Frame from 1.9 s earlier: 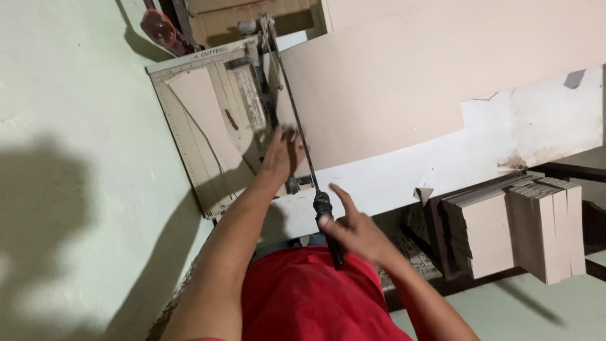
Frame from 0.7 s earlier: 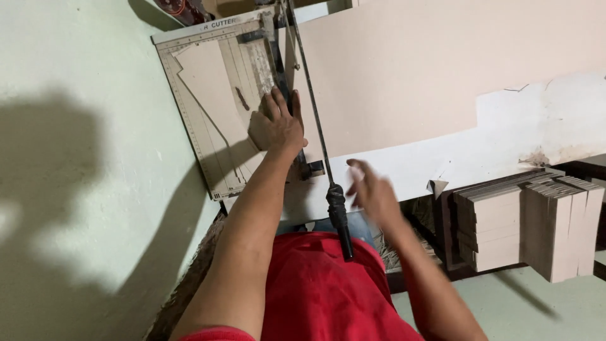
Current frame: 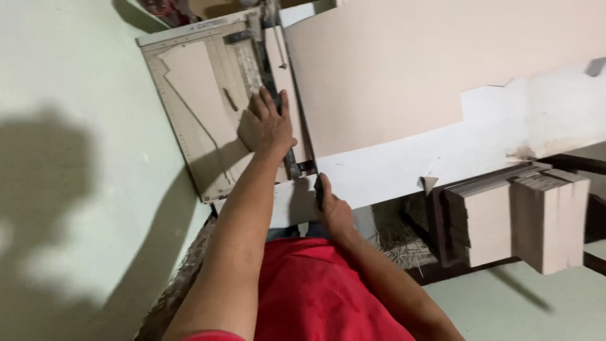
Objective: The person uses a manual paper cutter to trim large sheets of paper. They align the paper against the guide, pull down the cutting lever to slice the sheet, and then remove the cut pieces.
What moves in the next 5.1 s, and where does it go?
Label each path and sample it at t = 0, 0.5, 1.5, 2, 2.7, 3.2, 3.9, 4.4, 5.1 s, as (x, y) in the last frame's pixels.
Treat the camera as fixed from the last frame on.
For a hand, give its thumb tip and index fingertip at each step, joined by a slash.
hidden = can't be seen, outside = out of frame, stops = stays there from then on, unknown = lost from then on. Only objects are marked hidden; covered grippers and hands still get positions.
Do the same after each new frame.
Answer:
paper cutter's black-handled blade lever: (303, 123) (304, 124) (314, 144) (314, 144) (306, 116) (313, 152) stops
beige cardboard sheet: (371, 76) (372, 76) (377, 86) (366, 68) (365, 73) (367, 75) (366, 77) (359, 102) (355, 81)
narrow beige cardboard strip: (287, 90) (284, 89) (213, 110) (212, 105) (212, 105) (212, 105) hidden hidden hidden
narrow beige cardboard strip: hidden hidden hidden hidden (290, 88) (290, 98) (214, 112) (204, 108) (202, 101)
left hand: (295, 142)/(282, 93) (294, 142)/(282, 95) (248, 153)/(251, 137) (296, 141)/(281, 94) (296, 143)/(284, 94) (287, 124)/(292, 120) (240, 164)/(241, 159) (224, 133)/(195, 109) (291, 140)/(280, 93)
right hand: (317, 203)/(323, 175) (317, 208)/(324, 179) (394, 143)/(396, 153) (353, 142)/(352, 155) (322, 208)/(326, 176) (332, 197)/(338, 171) (320, 170)/(316, 161) (366, 158)/(369, 166) (344, 151)/(341, 166)

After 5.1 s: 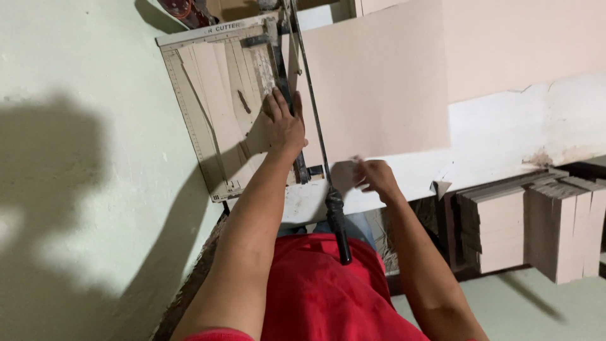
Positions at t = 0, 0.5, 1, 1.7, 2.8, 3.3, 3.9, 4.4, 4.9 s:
paper cutter's black-handled blade lever: (324, 156) (317, 123) (326, 155) (326, 155) (312, 119) (327, 154) (327, 154) (327, 154) (315, 122)
beige cardboard sheet: (371, 85) (376, 85) (375, 86) (361, 88) (365, 86) (377, 82) (358, 97) (353, 89) (357, 85)
narrow beige cardboard strip: hidden (304, 94) (296, 100) (220, 106) (220, 106) (220, 106) hidden hidden hidden
narrow beige cardboard strip: hidden hidden hidden hidden (298, 91) (299, 103) (220, 106) stops
left hand: (305, 142)/(295, 95) (303, 143)/(295, 94) (312, 152)/(307, 152) (292, 139)/(287, 103) (307, 146)/(297, 99) (316, 158)/(316, 149) (271, 155)/(275, 137) (306, 148)/(295, 101) (308, 148)/(299, 100)
right hand: (357, 154)/(354, 168) (325, 208)/(333, 181) (370, 183)/(354, 180) (370, 149)/(366, 155) (329, 207)/(335, 180) (352, 193)/(349, 180) (378, 157)/(378, 162) (353, 163)/(352, 171) (330, 207)/(336, 180)

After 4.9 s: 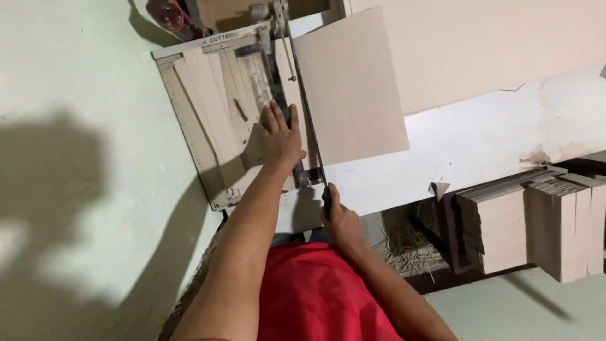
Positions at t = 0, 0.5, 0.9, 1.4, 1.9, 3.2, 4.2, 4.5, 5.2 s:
paper cutter's black-handled blade lever: (311, 128) (321, 155) (324, 159) (324, 159) (324, 159) (324, 159) (324, 159) (324, 159) (320, 141)
beige cardboard sheet: (350, 90) (352, 92) (352, 92) (338, 117) (338, 94) (347, 99) (327, 98) (329, 99) (334, 97)
narrow beige cardboard strip: (295, 99) (298, 100) (266, 112) (214, 118) (213, 112) hidden hidden hidden hidden
left hand: (304, 154)/(293, 107) (324, 154)/(306, 112) (279, 176)/(276, 182) (269, 155)/(271, 135) (303, 153)/(291, 108) (251, 160)/(248, 157) (310, 145)/(294, 100) (303, 148)/(291, 103) (311, 146)/(293, 101)
right hand: (328, 212)/(333, 185) (323, 229)/(343, 188) (370, 168)/(378, 168) (372, 166)/(370, 173) (350, 165)/(350, 176) (394, 143)/(396, 123) (368, 145)/(370, 128) (360, 160)/(369, 141) (325, 218)/(338, 186)

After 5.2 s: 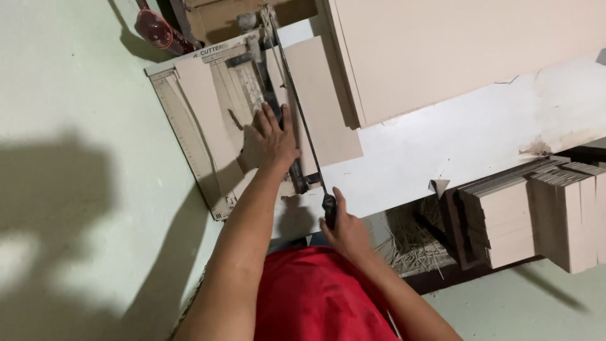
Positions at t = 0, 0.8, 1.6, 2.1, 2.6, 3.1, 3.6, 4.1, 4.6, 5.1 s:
paper cutter's black-handled blade lever: (312, 147) (317, 163) (317, 163) (305, 131) (316, 163) (316, 163) (316, 163) (316, 163) (317, 165) (308, 138)
beige cardboard sheet: (324, 102) (331, 100) (306, 108) (316, 107) (316, 107) (314, 108) (324, 128) (296, 113) (300, 111) (312, 109)
narrow beige cardboard strip: (289, 102) (214, 121) (211, 121) (211, 121) (211, 121) hidden hidden hidden hidden hidden
narrow beige cardboard strip: hidden hidden hidden (287, 106) (288, 116) (211, 127) (207, 118) stops
left hand: (304, 153)/(284, 108) (238, 172)/(242, 170) (300, 161)/(283, 116) (299, 160)/(285, 115) (296, 147)/(301, 145) (246, 172)/(249, 164) (225, 139)/(197, 118) (296, 153)/(283, 114) (300, 163)/(285, 116) (300, 161)/(286, 116)
right hand: (322, 224)/(332, 191) (365, 151)/(364, 136) (343, 151)/(343, 137) (326, 219)/(331, 191) (335, 190)/(337, 182) (317, 159)/(344, 128) (345, 160)/(345, 154) (321, 142)/(321, 138) (322, 210)/(336, 183) (328, 213)/(334, 190)

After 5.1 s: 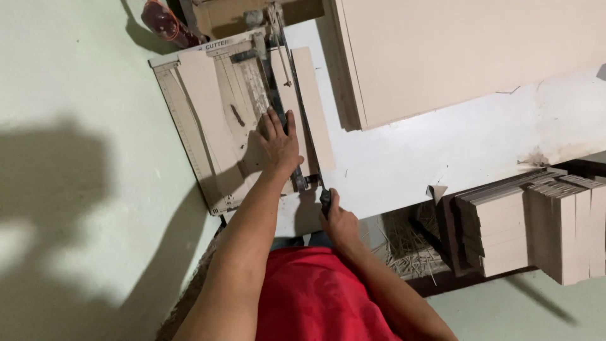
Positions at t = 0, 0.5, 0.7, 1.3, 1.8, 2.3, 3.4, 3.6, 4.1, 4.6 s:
paper cutter's black-handled blade lever: (309, 135) (317, 164) (316, 162) (316, 162) (316, 162) (316, 162) (316, 162) (316, 162) (316, 162) (307, 138)
beige cardboard sheet: (314, 109) (314, 109) (314, 109) (315, 101) (344, 137) (347, 136) (292, 117) (292, 110) stops
narrow beige cardboard strip: (292, 107) (292, 109) (283, 128) (210, 114) stops
left hand: (300, 158)/(287, 112) (308, 156)/(304, 147) (296, 180)/(293, 180) (265, 133)/(267, 119) (298, 121)/(302, 103) (304, 118)/(306, 98) (282, 159)/(280, 135) (293, 155)/(289, 124) (299, 159)/(287, 114) (300, 160)/(288, 116)
right hand: (325, 211)/(332, 189) (333, 207)/(339, 187) (336, 154)/(343, 153) (324, 151)/(336, 142) (348, 183)/(351, 178) (352, 182)/(353, 175) (315, 148)/(311, 140) (311, 143)/(313, 147) (324, 156)/(321, 146) (321, 220)/(328, 193)

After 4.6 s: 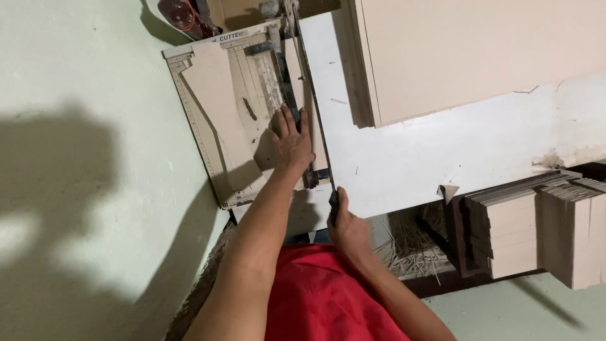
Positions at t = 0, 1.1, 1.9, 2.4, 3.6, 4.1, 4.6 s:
paper cutter's black-handled blade lever: (321, 133) (331, 167) (325, 162) (326, 159) (328, 160) (331, 151) (331, 151)
beige cardboard sheet: (307, 102) (291, 124) (219, 118) (236, 100) (226, 106) stops
left hand: (313, 155)/(302, 110) (296, 174)/(297, 172) (187, 79)/(163, 67) (255, 103)/(211, 96) (242, 125)/(213, 121) (257, 153)/(218, 144) (247, 154)/(216, 145)
right hand: (332, 216)/(340, 189) (333, 244)/(346, 196) (333, 236)/(344, 190) (332, 231)/(345, 187) (330, 233)/(345, 192) (352, 176)/(341, 164) (330, 180)/(327, 160)

